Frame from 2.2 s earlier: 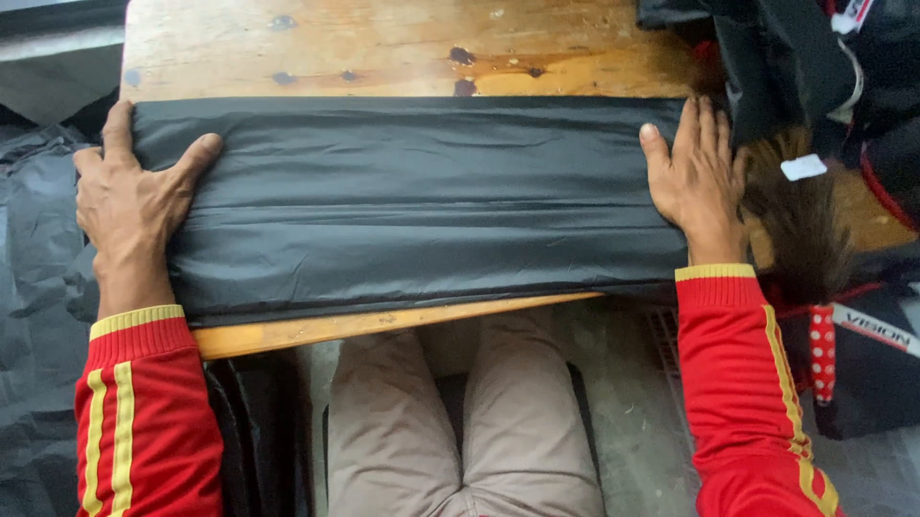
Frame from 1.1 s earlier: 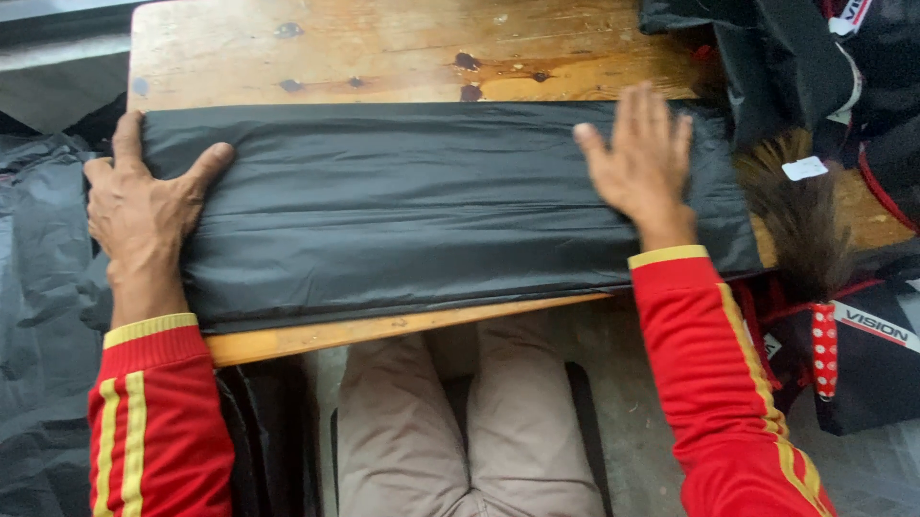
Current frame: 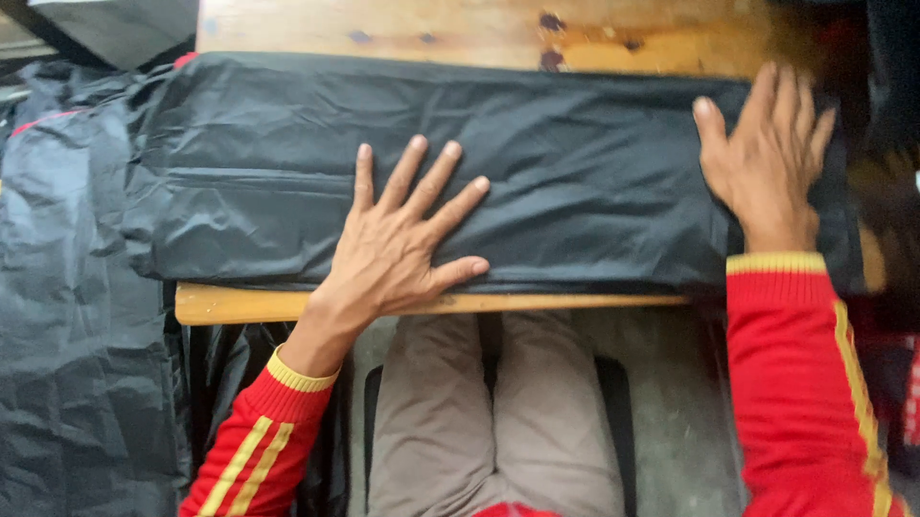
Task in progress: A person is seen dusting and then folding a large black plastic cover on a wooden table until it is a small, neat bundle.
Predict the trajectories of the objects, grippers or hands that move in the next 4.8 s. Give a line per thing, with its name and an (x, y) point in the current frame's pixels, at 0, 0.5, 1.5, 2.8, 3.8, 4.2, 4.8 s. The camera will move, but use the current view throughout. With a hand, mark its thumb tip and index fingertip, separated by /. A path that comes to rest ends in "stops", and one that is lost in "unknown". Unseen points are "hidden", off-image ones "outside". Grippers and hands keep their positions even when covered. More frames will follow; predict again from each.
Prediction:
large black plastic cover: (482, 180) (505, 186) (512, 195) (463, 175) stops
feather duster with red polka-dot handle: outside outside outside outside (644, 148) (871, 161) outside
left hand: (487, 265)/(487, 179) (499, 301)/(500, 190) (627, 300)/(621, 252) (599, 232)/(588, 224) (597, 235)/(594, 223) (608, 236)/(593, 225) (611, 237)/(593, 225)
right hand: (705, 105)/(778, 63) (474, 189)/(533, 121) (841, 382)/(862, 384) outside (708, 295)/(712, 247) (872, 255)/(879, 221) outside

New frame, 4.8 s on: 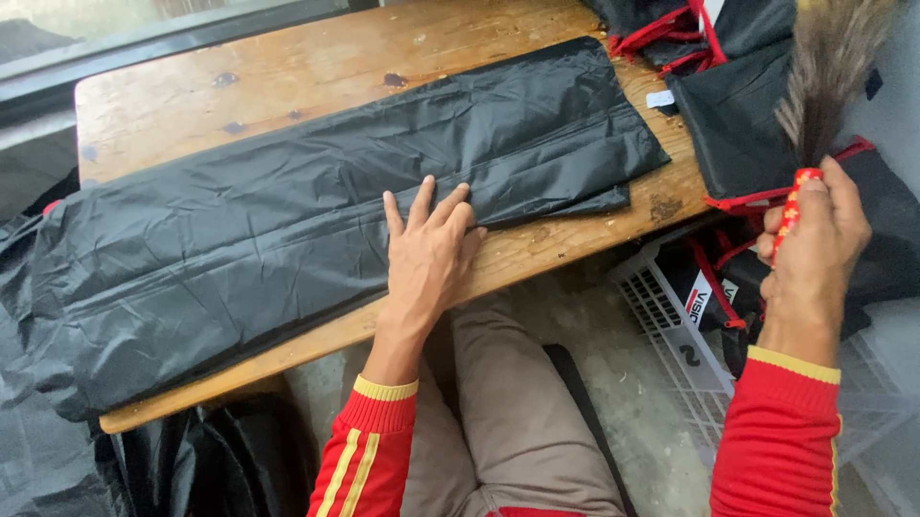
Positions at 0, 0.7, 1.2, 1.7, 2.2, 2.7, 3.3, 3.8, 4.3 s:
large black plastic cover: (352, 215) (352, 215) (352, 215) (352, 215) (352, 215) (387, 188) (333, 212) (362, 206) (362, 206)
feather duster with red polka-dot handle: (822, 93) (554, 145) (492, 135) (616, 40) (593, 50) stops
left hand: (481, 234)/(464, 229) (481, 235)/(468, 227) (453, 300)/(458, 259) (462, 325)/(463, 255) (466, 339)/(476, 248) (399, 162)/(366, 123) (187, 210)/(106, 181) (207, 215)/(108, 176) (207, 210)/(119, 179)
right hand: (811, 185)/(822, 158) (604, 238)/(597, 212) (550, 220)/(550, 184) (674, 111)/(693, 101) (426, 108)/(447, 66) (425, 118)/(445, 81) (420, 121)/(442, 83) (185, 254)/(204, 187) (460, 180)/(499, 134)

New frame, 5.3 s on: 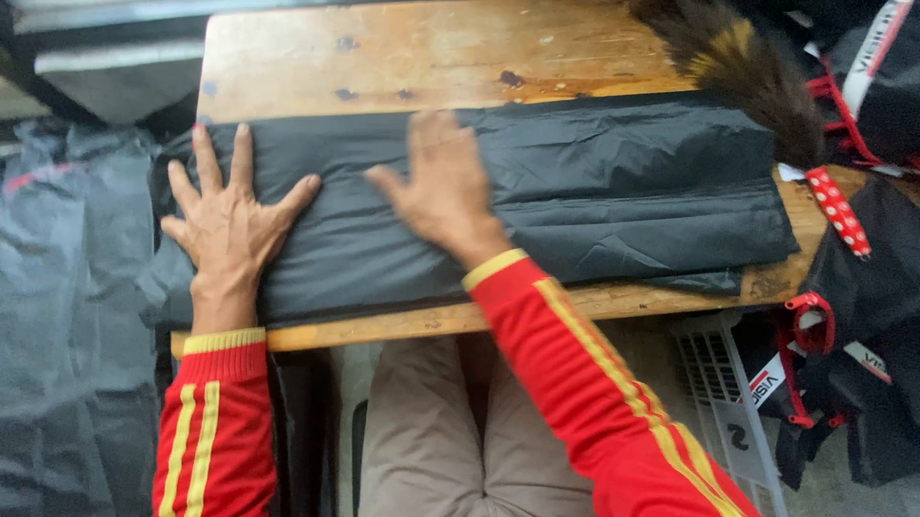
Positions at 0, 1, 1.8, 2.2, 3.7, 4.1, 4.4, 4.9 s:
large black plastic cover: (467, 208) (470, 201) (415, 133) (465, 234) stops
black pouch with red zipper: hidden hidden hidden (820, 165) (881, 397) (871, 398) (838, 429) (838, 429)
left hand: (318, 178)/(245, 124) (278, 189)/(204, 88) (118, 144)/(119, 79) (246, 368)/(251, 276) (423, 168)/(396, 123) (418, 172)/(390, 127) (419, 171)/(391, 126) (401, 174)/(385, 126)
right hand: (375, 167)/(424, 111) (632, 143)/(668, 93) (716, 108)/(709, 70) (620, 316)/(638, 268) (909, 446)/(904, 406) (809, 464)/(862, 438) (790, 314)/(860, 274) (337, 230)/(384, 151)

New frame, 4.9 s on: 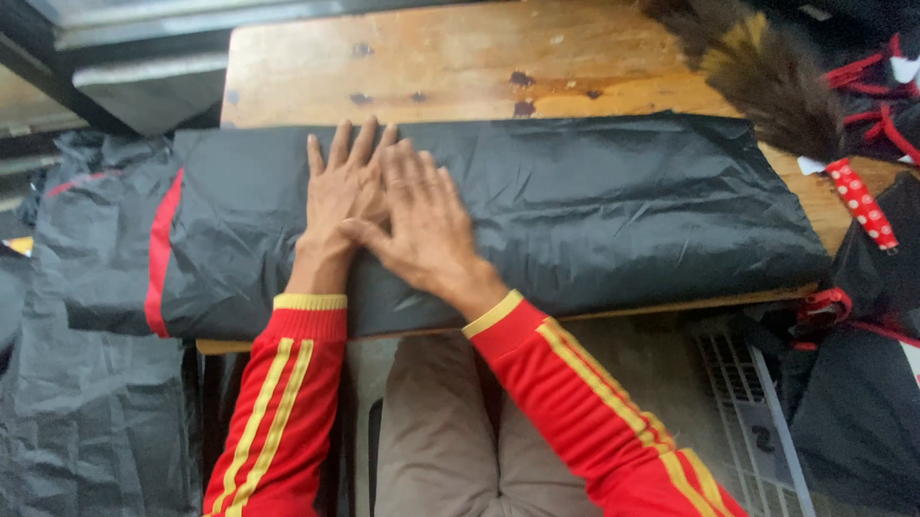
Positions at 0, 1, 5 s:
large black plastic cover: (467, 223) (464, 210) (447, 238)
left hand: (408, 175)/(392, 129) (258, 153)/(224, 127) (426, 225)/(394, 174)
right hand: (346, 229)/(390, 152) (619, 166)/(660, 121) unknown

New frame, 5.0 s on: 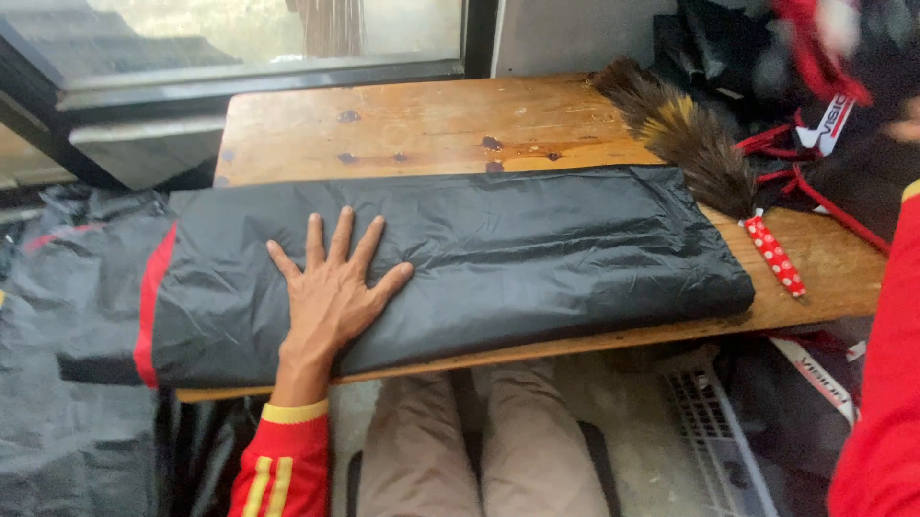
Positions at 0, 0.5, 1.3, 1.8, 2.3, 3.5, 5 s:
large black plastic cover: (424, 273) (424, 273) (424, 273) (424, 273) (424, 273) (421, 277) (438, 308)
black pouch with red zipper and VISION label: (798, 402) (789, 397) (835, 418) (795, 452) (778, 147) hidden hidden
left hand: (410, 265)/(380, 221) (409, 267)/(381, 219) (415, 269)/(386, 219) (412, 267)/(385, 218) (412, 264)/(383, 221) (252, 271)/(198, 232) (224, 277)/(251, 249)

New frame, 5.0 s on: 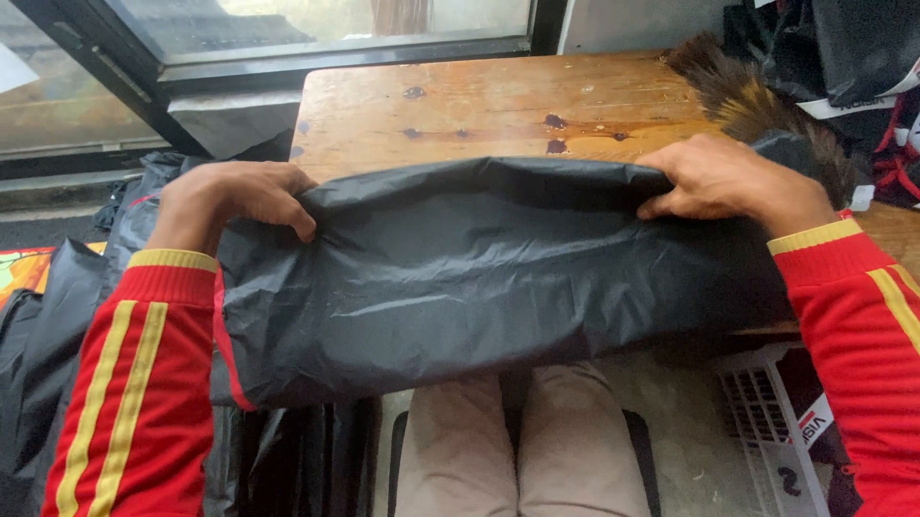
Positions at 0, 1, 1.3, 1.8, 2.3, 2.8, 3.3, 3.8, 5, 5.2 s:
large black plastic cover: (496, 273) (496, 228) (496, 283) (485, 285) (500, 271) (485, 266) (478, 266) (481, 267) (468, 250) (468, 250)
left hand: (302, 234)/(323, 212) (218, 215)/(222, 245) (257, 350)/(316, 298) (238, 308)/(271, 313) (266, 262)/(284, 248) (286, 217)/(295, 203) (286, 203)/(265, 215) (327, 203)/(342, 160) (439, 230)/(444, 203) (380, 211)/(372, 193)
right hand: (649, 219)/(651, 196) (721, 250)/(705, 243) (716, 335)/(677, 313) (735, 319)/(738, 310) (707, 273)/(719, 262) (696, 255)/(721, 248) (594, 249)/(600, 220) (593, 249)/(598, 219) (645, 245)/(666, 203) (672, 243)/(688, 201)

